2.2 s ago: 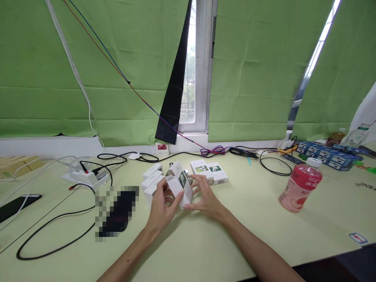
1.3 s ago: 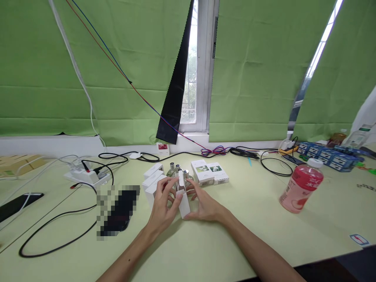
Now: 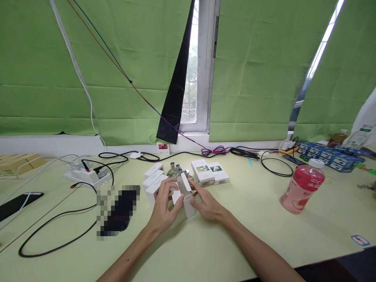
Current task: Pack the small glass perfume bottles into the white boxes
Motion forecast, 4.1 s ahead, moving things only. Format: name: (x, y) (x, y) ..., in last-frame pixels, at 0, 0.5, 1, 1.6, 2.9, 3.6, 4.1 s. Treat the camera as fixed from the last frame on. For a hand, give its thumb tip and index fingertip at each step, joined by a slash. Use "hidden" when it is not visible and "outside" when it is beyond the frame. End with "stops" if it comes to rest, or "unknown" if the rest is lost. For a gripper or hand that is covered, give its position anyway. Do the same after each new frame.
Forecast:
white box with green floral picture: (186, 197) (189, 196) (191, 196) (189, 194) (185, 196) (182, 190) (173, 187)
left hand: (181, 194)/(179, 191) (184, 197)/(189, 185) (185, 198)/(191, 189) (187, 199)/(185, 185) (188, 200)/(183, 179) (186, 196)/(176, 178) (181, 192)/(164, 175)
right hand: (187, 201)/(185, 179) (194, 191)/(190, 175) (201, 184)/(192, 175) (202, 182)/(194, 177) (199, 187)/(195, 183) (201, 183)/(197, 176) (192, 194)/(188, 179)

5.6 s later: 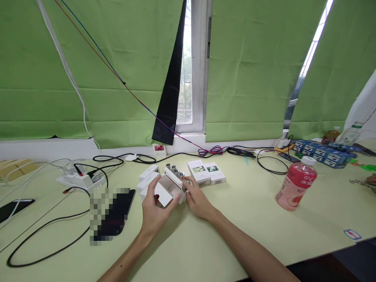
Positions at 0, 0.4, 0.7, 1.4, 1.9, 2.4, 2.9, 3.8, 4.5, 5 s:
white box with green floral picture: (169, 188) (169, 188) (169, 188) (172, 189) (176, 190) (177, 191) (178, 191) (181, 192) (182, 194) (178, 192)
small glass perfume bottle: (183, 183) (183, 183) (184, 184) (189, 190) (190, 193) (191, 193) (192, 193) (197, 191) stops
left hand: (177, 193)/(162, 177) (177, 193)/(163, 177) (178, 194)/(163, 177) (180, 194)/(167, 178) (182, 196)/(171, 180) (182, 195)/(171, 180) (182, 196)/(172, 180) (182, 199)/(175, 182) (182, 199)/(171, 190) (181, 198)/(171, 194)
right hand: (189, 195)/(179, 179) (189, 196)/(177, 181) (191, 192)/(179, 184) (196, 189)/(189, 192) (199, 187)/(196, 191) (190, 189)/(193, 181) (191, 189)/(192, 181) (196, 189)/(194, 184) stops

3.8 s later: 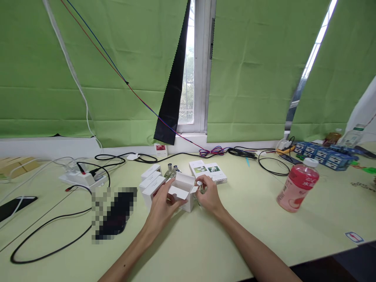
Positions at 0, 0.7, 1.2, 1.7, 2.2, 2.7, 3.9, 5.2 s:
small glass perfume bottle: (200, 190) (199, 193) (200, 191) (200, 190) (200, 192) (199, 193) (200, 194) (205, 182)
left hand: (184, 198)/(177, 182) (184, 199)/(172, 189) (182, 197)/(173, 193) (185, 205)/(183, 193) (190, 213)/(183, 185) (188, 207)/(180, 184) (190, 207)/(179, 191) (187, 211)/(180, 187)
right hand: (197, 189)/(196, 184) (199, 191)/(196, 184) (197, 191)/(195, 184) (197, 190)/(194, 185) (195, 194)/(194, 190) (197, 194)/(195, 184) (199, 191)/(198, 180) (210, 173)/(214, 173)

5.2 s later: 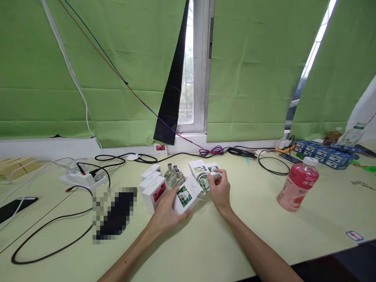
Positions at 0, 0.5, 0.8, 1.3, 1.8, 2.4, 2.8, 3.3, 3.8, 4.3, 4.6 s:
right hand: (210, 173)/(213, 173) (204, 177)/(207, 177) (202, 178)/(205, 178) (202, 179)/(205, 179) (204, 178)/(207, 178) (203, 179)/(206, 180) (202, 180)/(206, 181) (201, 180)/(205, 182) (200, 180)/(204, 182) (200, 177)/(202, 182) (202, 176)/(203, 184)

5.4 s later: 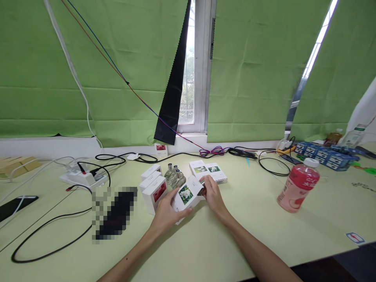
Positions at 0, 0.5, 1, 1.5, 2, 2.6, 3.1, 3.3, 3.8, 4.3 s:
right hand: (205, 177)/(200, 184) (204, 177)/(200, 186) (202, 177)/(200, 186) (201, 178)/(200, 187) (201, 178)/(200, 187) (200, 180)/(200, 190) (196, 186)/(192, 187) (196, 187)/(191, 188) (196, 190)/(193, 194) (196, 192)/(194, 196)

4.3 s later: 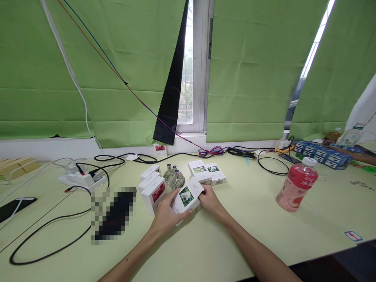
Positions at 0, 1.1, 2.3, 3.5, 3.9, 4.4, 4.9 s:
left hand: (190, 209)/(180, 190) (191, 210)/(180, 190) (191, 210)/(183, 191) (188, 204)/(184, 187) (183, 198)/(178, 184) (180, 194)/(170, 189) (178, 193)/(170, 188)
right hand: (195, 192)/(193, 196) (193, 194)/(193, 197) (196, 186)/(197, 187) (198, 184)/(198, 178) (196, 184)/(198, 178) (195, 184)/(195, 178) (200, 178)/(198, 177)

